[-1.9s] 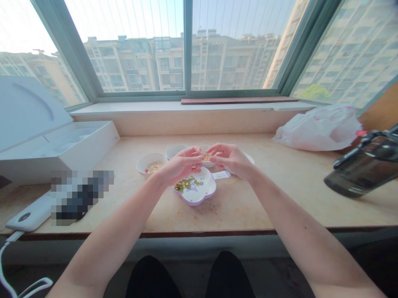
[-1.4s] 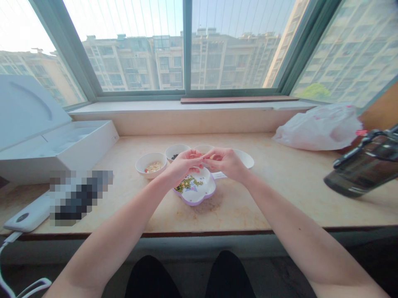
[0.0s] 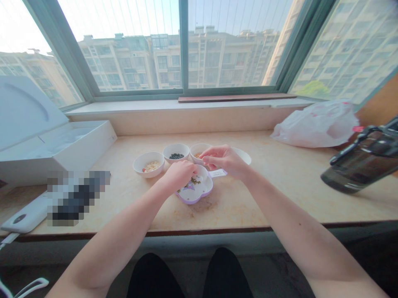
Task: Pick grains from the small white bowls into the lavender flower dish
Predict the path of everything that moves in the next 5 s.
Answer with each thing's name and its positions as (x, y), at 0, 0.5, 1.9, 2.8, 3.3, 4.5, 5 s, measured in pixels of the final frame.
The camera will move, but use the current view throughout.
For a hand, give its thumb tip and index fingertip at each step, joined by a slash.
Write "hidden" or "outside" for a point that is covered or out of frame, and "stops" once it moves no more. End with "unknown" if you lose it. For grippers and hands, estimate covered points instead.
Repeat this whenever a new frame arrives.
pinch of green beans: hidden hidden (200, 158) (206, 151) hidden (229, 150) hidden
left hand: (193, 175)/(194, 181) (194, 176)/(199, 177) (204, 158)/(197, 162) (202, 170)/(200, 174) (199, 181)/(197, 185) (202, 153)/(196, 164) (204, 153)/(196, 164)
right hand: (202, 161)/(200, 161) (203, 161)/(200, 163) (198, 161)/(198, 158) (204, 152)/(203, 152) (201, 160)/(200, 161) (230, 154)/(227, 156) (197, 161)/(196, 159)

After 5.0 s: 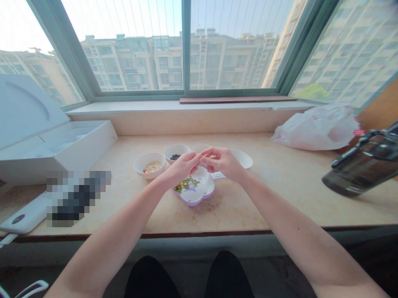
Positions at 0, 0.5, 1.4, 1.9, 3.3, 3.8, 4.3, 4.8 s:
pinch of green beans: (201, 157) (198, 159) hidden hidden hidden (201, 158) (211, 154) (210, 155)
left hand: (206, 154)/(198, 165) (204, 159)/(198, 162) (199, 179)/(199, 183) (201, 181)/(201, 186) (207, 158)/(200, 165) (205, 159)/(198, 165) (200, 188)/(199, 187) (201, 183)/(197, 189)
right hand: (199, 162)/(198, 160) (200, 159)/(197, 159) (201, 159)/(201, 160) (203, 158)/(201, 161) (205, 158)/(201, 157) (200, 160)/(201, 160) (212, 151)/(210, 154) (211, 152)/(210, 156)

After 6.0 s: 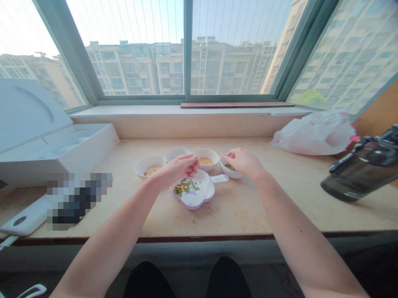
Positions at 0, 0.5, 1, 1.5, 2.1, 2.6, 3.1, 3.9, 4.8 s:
pinch of green beans: hidden (197, 162) (200, 163) (226, 154) hidden hidden hidden hidden hidden
pinch of green beans: hidden hidden hidden hidden hidden hidden (196, 157) (203, 162) (228, 164)
left hand: (202, 157)/(196, 167) (201, 155)/(196, 162) (208, 160)/(198, 167) (199, 177)/(199, 181) (199, 189)/(198, 192) (202, 173)/(198, 179) (199, 152)/(195, 159) (205, 160)/(199, 168) (193, 184)/(195, 189)
right hand: (225, 158)/(225, 161) (199, 170)/(200, 174) (198, 165)/(202, 165) (226, 154)/(224, 157) (219, 156)/(219, 158) (213, 158)/(212, 160) (211, 159)/(210, 163) (200, 164)/(202, 165) (228, 166)/(229, 169)

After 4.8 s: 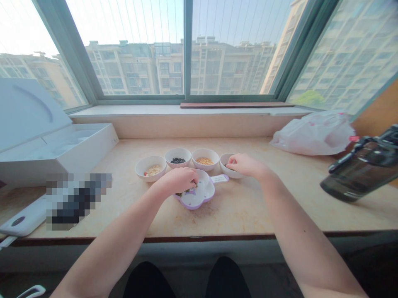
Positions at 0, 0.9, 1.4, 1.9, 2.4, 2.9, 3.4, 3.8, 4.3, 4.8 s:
pinch of green beans: hidden hidden hidden hidden (201, 160) (199, 158) (202, 162) (219, 149) (225, 160) hidden
left hand: (193, 184)/(195, 189) (200, 187)/(200, 190) (202, 186)/(200, 189) (203, 187)/(203, 191) (204, 161)/(199, 171) (204, 156)/(199, 164) (206, 162)/(200, 166) (209, 181)/(212, 183) (205, 196)/(207, 201) (208, 194)/(205, 196)
right hand: (228, 166)/(229, 169) (223, 161)/(223, 164) (222, 160)/(222, 164) (222, 160)/(222, 163) (222, 160)/(222, 163) (206, 159)/(206, 155) (199, 163)/(199, 162) (216, 149)/(217, 153) (226, 160)/(228, 164) (223, 156)/(225, 160)

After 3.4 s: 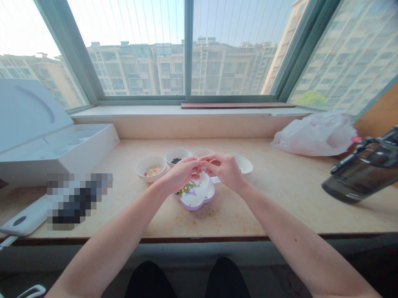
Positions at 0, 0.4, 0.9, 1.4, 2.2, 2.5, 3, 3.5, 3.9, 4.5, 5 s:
pinch of green beans: (202, 162) (219, 150) (226, 160) hidden hidden hidden hidden hidden hidden hidden hidden
pinch of green beans: hidden hidden hidden hidden (202, 161) (202, 163) (220, 151) (229, 163) hidden hidden hidden
left hand: (207, 162)/(200, 166) (210, 182)/(212, 183) (205, 197)/(208, 201) (208, 194)/(206, 197) (206, 160)/(203, 165) (208, 163)/(203, 167) (197, 177)/(197, 181) (193, 185)/(196, 191) (192, 183)/(194, 189) (204, 165)/(201, 163) (204, 163)/(198, 161)
right hand: (200, 163)/(199, 162) (216, 149)/(217, 154) (226, 160)/(229, 164) (224, 157)/(226, 160) (204, 164)/(203, 159) (202, 166)/(201, 163) (220, 151)/(220, 154) (233, 165)/(230, 169) (231, 163)/(228, 166) (228, 154)/(228, 155) (210, 157)/(208, 155)

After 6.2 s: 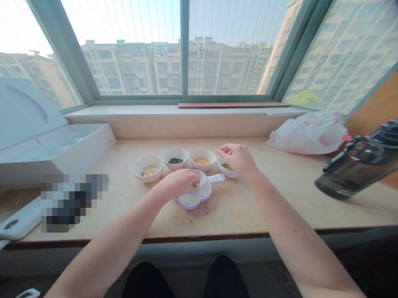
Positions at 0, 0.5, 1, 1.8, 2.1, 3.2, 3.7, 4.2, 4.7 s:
pinch of green beans: (218, 151) (224, 162) hidden hidden hidden hidden hidden hidden hidden
pinch of green beans: hidden hidden hidden (199, 163) (200, 166) (223, 158) hidden hidden hidden
left hand: (190, 186)/(194, 191) (192, 184)/(192, 190) (195, 180)/(200, 184) (202, 165)/(196, 162) (204, 166)/(197, 164) (193, 187)/(193, 193) (196, 185)/(198, 191) (196, 167)/(195, 154) (194, 165)/(193, 147)
right hand: (218, 152)/(219, 155) (226, 164)/(225, 166) (223, 155)/(224, 157) (200, 170)/(197, 162) (198, 169)/(197, 167) (223, 159)/(223, 162) (221, 157)/(222, 160) (219, 155)/(220, 158) (209, 155)/(208, 156)

